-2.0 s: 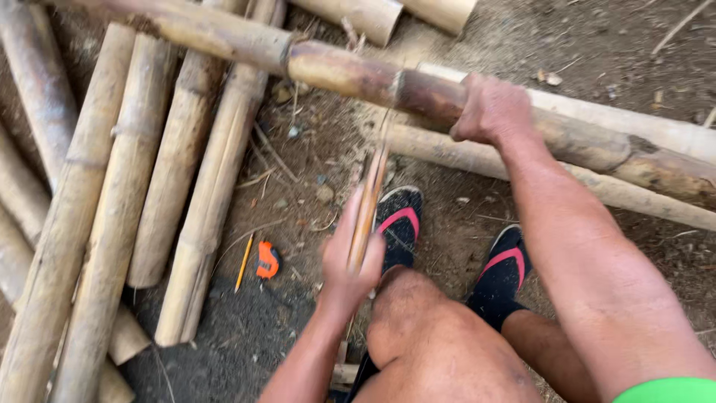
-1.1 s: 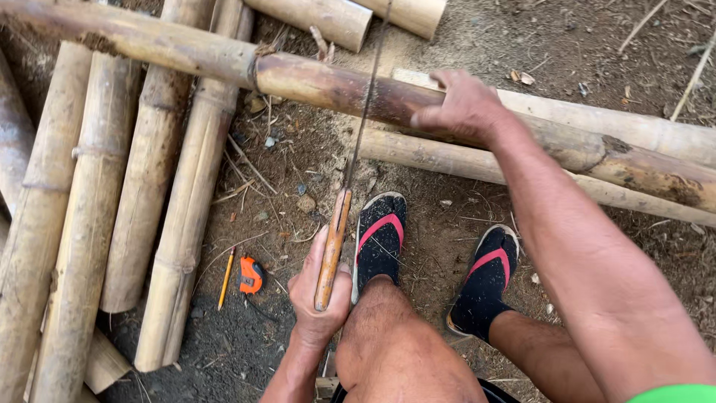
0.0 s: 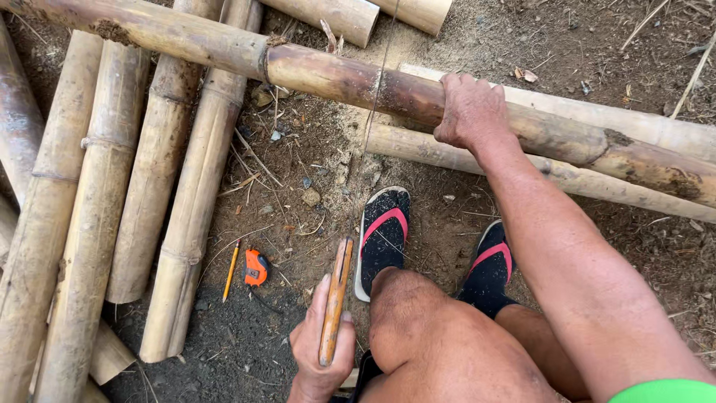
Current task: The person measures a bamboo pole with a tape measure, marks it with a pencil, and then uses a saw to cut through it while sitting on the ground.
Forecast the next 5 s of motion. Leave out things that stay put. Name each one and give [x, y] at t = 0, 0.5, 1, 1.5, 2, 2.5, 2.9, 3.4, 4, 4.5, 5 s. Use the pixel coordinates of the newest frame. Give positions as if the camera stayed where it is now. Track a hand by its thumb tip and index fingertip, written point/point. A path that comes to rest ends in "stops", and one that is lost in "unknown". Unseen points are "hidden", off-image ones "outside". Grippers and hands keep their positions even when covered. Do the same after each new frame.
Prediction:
hand saw with wooden handle: [351, 218] [358, 203] [382, 89] [381, 93] [353, 189] [347, 230] [390, 86] [383, 108] [367, 178] [346, 228] [361, 163]
left hand: [347, 308]/[324, 270] [346, 296]/[326, 256] [368, 177]/[353, 130] [362, 175]/[350, 130] [336, 271]/[322, 231] [337, 309]/[318, 271] [375, 172]/[359, 124] [370, 194]/[356, 150] [355, 256]/[342, 219] [333, 326]/[314, 285] [356, 242]/[339, 201]
right hand: [445, 135]/[449, 98] [447, 136]/[450, 106] [448, 132]/[445, 96] [450, 134]/[451, 100] [451, 126]/[447, 101] [445, 138]/[443, 104] [451, 137]/[447, 106] [449, 138]/[445, 113] [447, 137]/[446, 106] [447, 135]/[445, 110] [445, 135]/[445, 101]

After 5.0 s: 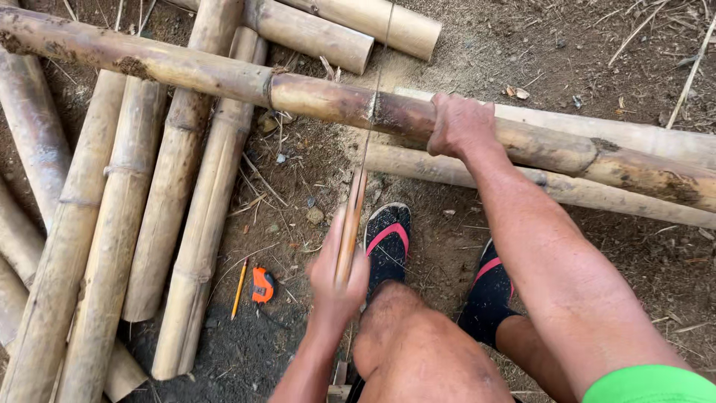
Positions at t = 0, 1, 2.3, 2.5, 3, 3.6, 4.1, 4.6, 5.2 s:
hand saw with wooden handle: [361, 174] [351, 194] [342, 257] [369, 133] [363, 86] [346, 91] [368, 97] [359, 90] [365, 95]
long bamboo pole with dark brown patches: [374, 110] [369, 117] [374, 119] [370, 121] [365, 114] [345, 166] [368, 115] [360, 112] [362, 119]
left hand: [359, 249]/[341, 210] [342, 282]/[324, 244] [329, 367]/[310, 325] [362, 207]/[349, 168] [361, 160]/[346, 125] [348, 171]/[341, 145] [368, 175]/[347, 134] [356, 159]/[343, 117] [365, 173]/[345, 128]
right hand: [447, 144]/[446, 112] [435, 155]/[436, 118] [438, 161]/[442, 121] [439, 160]/[442, 127] [442, 131]/[445, 97] [416, 208]/[405, 181] [451, 168]/[462, 113] [461, 165]/[471, 118] [434, 167]/[444, 107]

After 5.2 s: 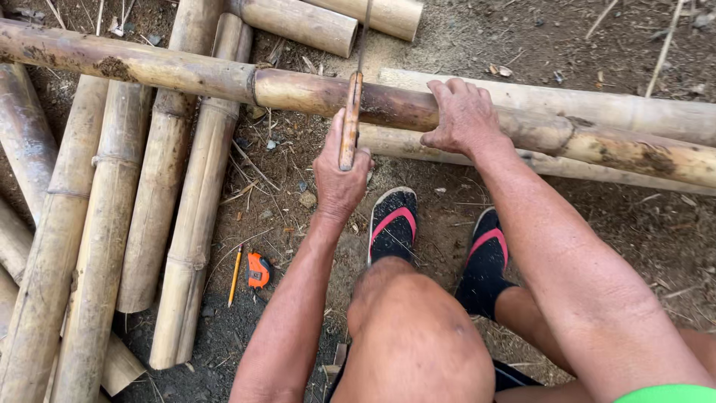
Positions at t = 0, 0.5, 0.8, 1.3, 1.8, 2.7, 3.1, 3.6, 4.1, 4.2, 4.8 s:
hand saw with wooden handle: [358, 74] [367, 75] [362, 93] [357, 170] [359, 119] [359, 150] [350, 177] [357, 146] [361, 127] [365, 103] [341, 214]
long bamboo pole with dark brown patches: [356, 101] [363, 103] [358, 112] [368, 104] [366, 100] [366, 107] [365, 105] [360, 107] [361, 120] [362, 115] [365, 102]
left hand: [362, 150]/[340, 107] [371, 145]/[348, 106] [364, 162]/[344, 124] [344, 262]/[326, 222] [348, 196]/[334, 156] [354, 237]/[333, 191] [339, 259]/[323, 218] [355, 233]/[335, 190] [356, 201]/[338, 162] [361, 173]/[343, 128] [330, 317]/[313, 276]
right hand: [428, 144]/[434, 86] [424, 128]/[419, 99] [422, 129]/[417, 104] [426, 136]/[421, 109] [429, 127]/[424, 107] [421, 129]/[421, 111] [425, 130]/[422, 112] [426, 129]/[423, 114] [423, 141]/[418, 118] [424, 137]/[418, 115] [424, 131]/[417, 110]

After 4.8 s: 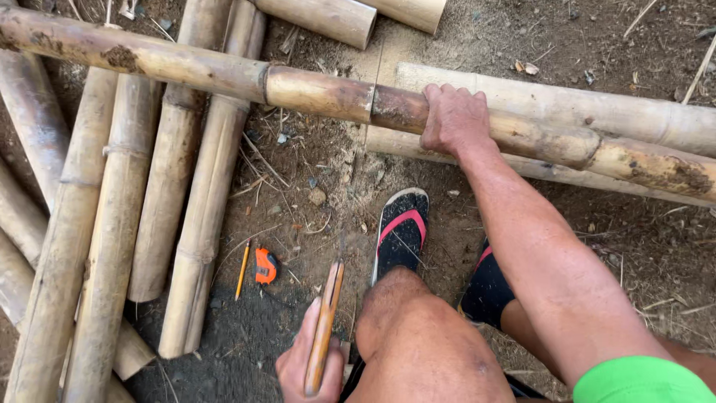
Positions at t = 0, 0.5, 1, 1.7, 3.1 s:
hand saw with wooden handle: [345, 229] [367, 113] [345, 215] [370, 124] [368, 122]
left hand: [332, 336]/[315, 296] [362, 195]/[343, 152] [337, 333]/[315, 291] [363, 205]/[344, 165] [367, 199]/[345, 157]
right hand: [434, 136]/[428, 113] [434, 131]/[428, 110] [425, 146]/[426, 128] [442, 118]/[434, 96] [427, 135]/[423, 102]

